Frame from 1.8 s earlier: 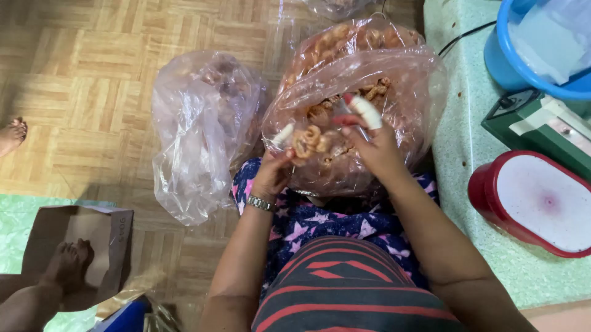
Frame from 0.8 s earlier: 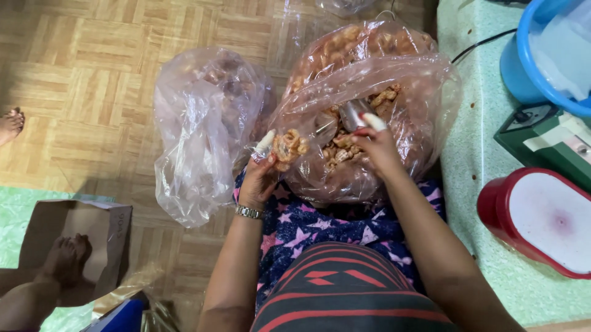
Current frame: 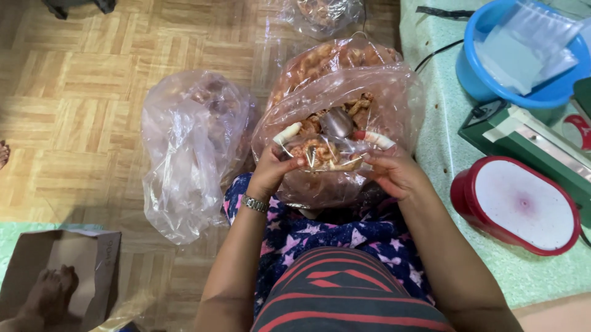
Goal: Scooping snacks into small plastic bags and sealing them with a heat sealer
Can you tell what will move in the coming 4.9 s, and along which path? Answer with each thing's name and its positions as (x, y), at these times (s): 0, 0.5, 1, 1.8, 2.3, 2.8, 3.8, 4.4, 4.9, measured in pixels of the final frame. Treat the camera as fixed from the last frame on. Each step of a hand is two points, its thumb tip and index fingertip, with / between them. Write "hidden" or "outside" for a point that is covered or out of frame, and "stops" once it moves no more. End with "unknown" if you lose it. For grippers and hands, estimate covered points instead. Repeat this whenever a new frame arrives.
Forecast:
small clear plastic snack bag: (325, 154) (379, 168) (464, 162) (539, 201) (544, 203) outside outside (576, 189) (576, 189)
green heat sealer: (531, 143) (531, 143) (531, 143) (531, 143) (531, 143) (531, 143) (531, 143) outside (573, 156)
left hand: (305, 163)/(295, 124) (330, 160)/(367, 129) (497, 180)/(499, 127) (561, 220)/outside (564, 220)/outside outside outside (502, 103)/(502, 70) (506, 121)/(526, 96)
right hand: (364, 156)/(361, 132) (410, 178)/(421, 134) (518, 142)/(519, 96) outside outside outside outside (581, 99)/(588, 93) (568, 103)/(558, 107)

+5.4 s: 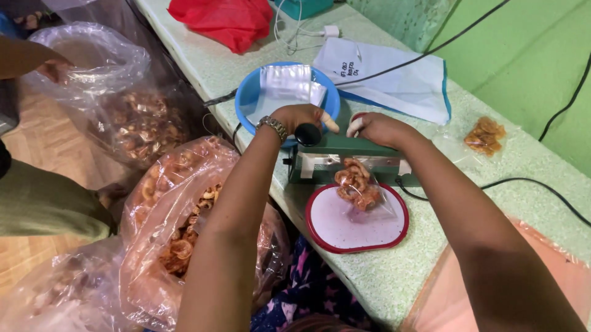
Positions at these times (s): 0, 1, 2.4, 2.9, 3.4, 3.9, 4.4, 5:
small clear plastic snack bag: (362, 187) (362, 187) (362, 187) (349, 189) (404, 202) hidden hidden hidden
green heat sealer: (356, 155) (366, 160) (367, 145) stops
left hand: (315, 138)/(334, 129) (347, 78)/(345, 94) (301, 144)/(297, 133) (354, 187)/(343, 180) (327, 176)/(324, 162) (283, 127)/(284, 126) (280, 118)/(282, 95) (307, 96)/(292, 101)
right hand: (355, 141)/(342, 138) (355, 131)/(361, 132) (380, 102)/(376, 91) (356, 207)/(362, 182) (414, 219)/(409, 220) (545, 234)/(542, 219) (457, 220)/(455, 196) (410, 246)/(401, 220)

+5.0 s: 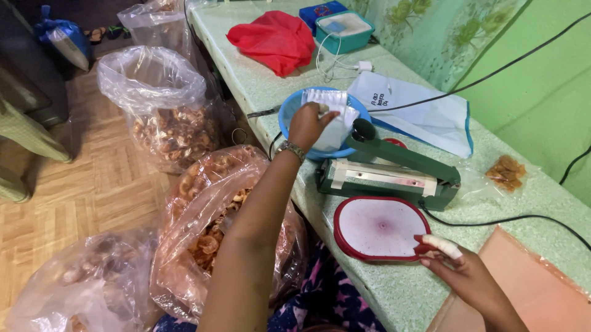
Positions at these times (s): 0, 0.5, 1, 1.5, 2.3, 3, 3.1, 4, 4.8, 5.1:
small clear plastic snack bag: (334, 118) (238, 125) (93, 295) (108, 297) (146, 292) (203, 246) (209, 243) (212, 241) (215, 241) (220, 241)
metal scoop: (234, 227) (234, 227) (229, 224) (218, 238) (211, 248) stops
reddish pork rind piece: hidden hidden hidden hidden hidden (231, 224) (229, 229) (226, 236) stops
left hand: (339, 115)/(324, 118) (235, 126)/(231, 112) (94, 297)/(96, 290) (118, 310)/(101, 295) (152, 314)/(132, 287) (199, 250)/(193, 244) (211, 244)/(203, 242) (208, 244)/(203, 246) (212, 246)/(207, 251) (219, 247)/(211, 251)
right hand: (426, 265)/(418, 239) (277, 253)/(274, 247) (250, 244)/(255, 236) (242, 240)/(244, 232) (211, 252)/(212, 243) (240, 236)/(255, 205) (238, 241)/(253, 206) (236, 246)/(232, 223) (225, 240)/(235, 225) (226, 238)/(236, 210)

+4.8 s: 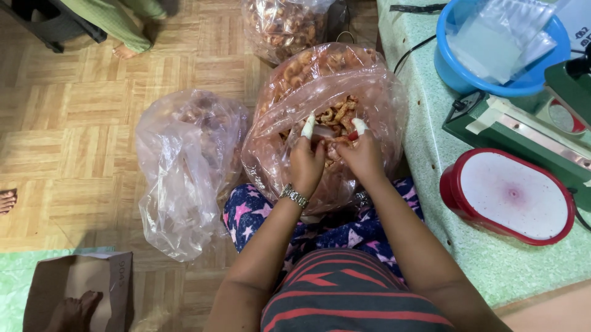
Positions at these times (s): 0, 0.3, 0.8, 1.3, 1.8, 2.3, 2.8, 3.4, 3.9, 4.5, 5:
small clear plastic snack bag: (327, 140) (329, 143) (325, 147) (325, 150) (329, 141) (344, 163) (341, 167) (321, 195) (284, 193) (257, 201) (269, 178)
left hand: (324, 144)/(317, 147) (325, 149)/(316, 150) (321, 143)/(301, 117) (325, 140)/(306, 110) (309, 112)/(300, 86) (350, 160)/(352, 118) (341, 185)/(346, 136) (307, 200)/(309, 194) (266, 205)/(268, 190) (242, 212)/(245, 207) (257, 188)/(255, 168)
right hand: (336, 143)/(350, 133) (339, 142)/(355, 118) (331, 159)/(340, 126) (335, 160)/(341, 132) (340, 139)/(336, 113) (342, 142)/(343, 135) (348, 150)/(347, 112) (333, 180)/(335, 146) (337, 151)/(340, 125) (299, 160)/(300, 156) (349, 137)/(358, 118)

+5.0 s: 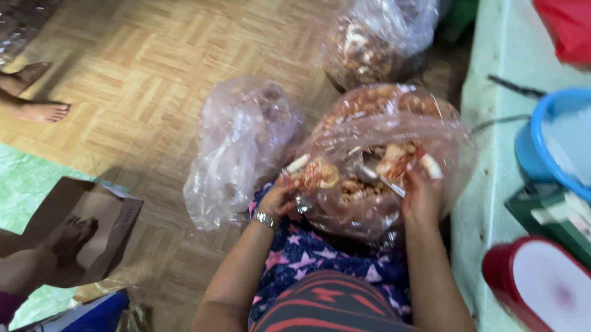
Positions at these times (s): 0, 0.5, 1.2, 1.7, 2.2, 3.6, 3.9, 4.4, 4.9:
small clear plastic snack bag: (316, 176) (343, 181) (298, 171) (294, 168) (297, 171) (360, 183) (360, 178) (360, 182) (352, 186)
large pork rind piece: (395, 160) (411, 169) hidden hidden hidden hidden hidden hidden hidden
left hand: (303, 181)/(305, 162) (328, 184)/(331, 156) (280, 176)/(281, 160) (279, 173)/(280, 153) (279, 178)/(279, 161) (337, 178)/(338, 153) (339, 189)/(340, 158) (337, 175)/(337, 159) (340, 185)/(343, 162)
right hand: (406, 166)/(422, 151) (429, 174)/(446, 157) (345, 180)/(344, 165) (350, 163)/(351, 162) (356, 164)/(363, 149) (383, 190)/(400, 162) (383, 197)/(402, 164) (366, 207)/(385, 174) (372, 206)/(383, 178)

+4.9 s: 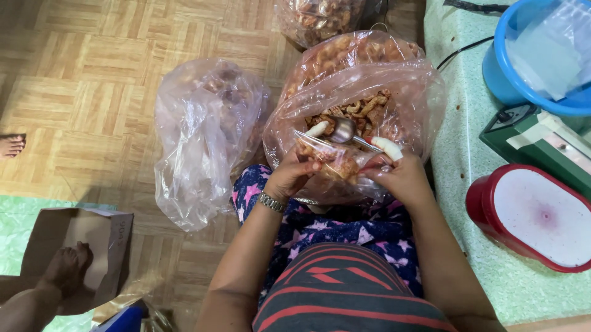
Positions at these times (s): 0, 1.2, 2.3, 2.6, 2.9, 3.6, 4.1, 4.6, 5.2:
small clear plastic snack bag: (336, 162) (332, 199) (300, 159) (325, 151) (341, 150) (391, 156) outside outside outside
small curled pork rind piece: hidden hidden hidden (385, 118) (361, 147) hidden hidden hidden hidden
left hand: (324, 165)/(322, 139) (319, 231)/(334, 188) (310, 190)/(289, 133) (322, 179)/(309, 124) (339, 182)/(323, 160) (390, 188)/(384, 114) (570, 213)/outside outside outside
right hand: (362, 178)/(367, 147) (351, 201)/(349, 190) (367, 117)/(373, 113) (393, 122)/(406, 98) (364, 152)/(379, 123) (436, 169)/(460, 115) outside outside outside

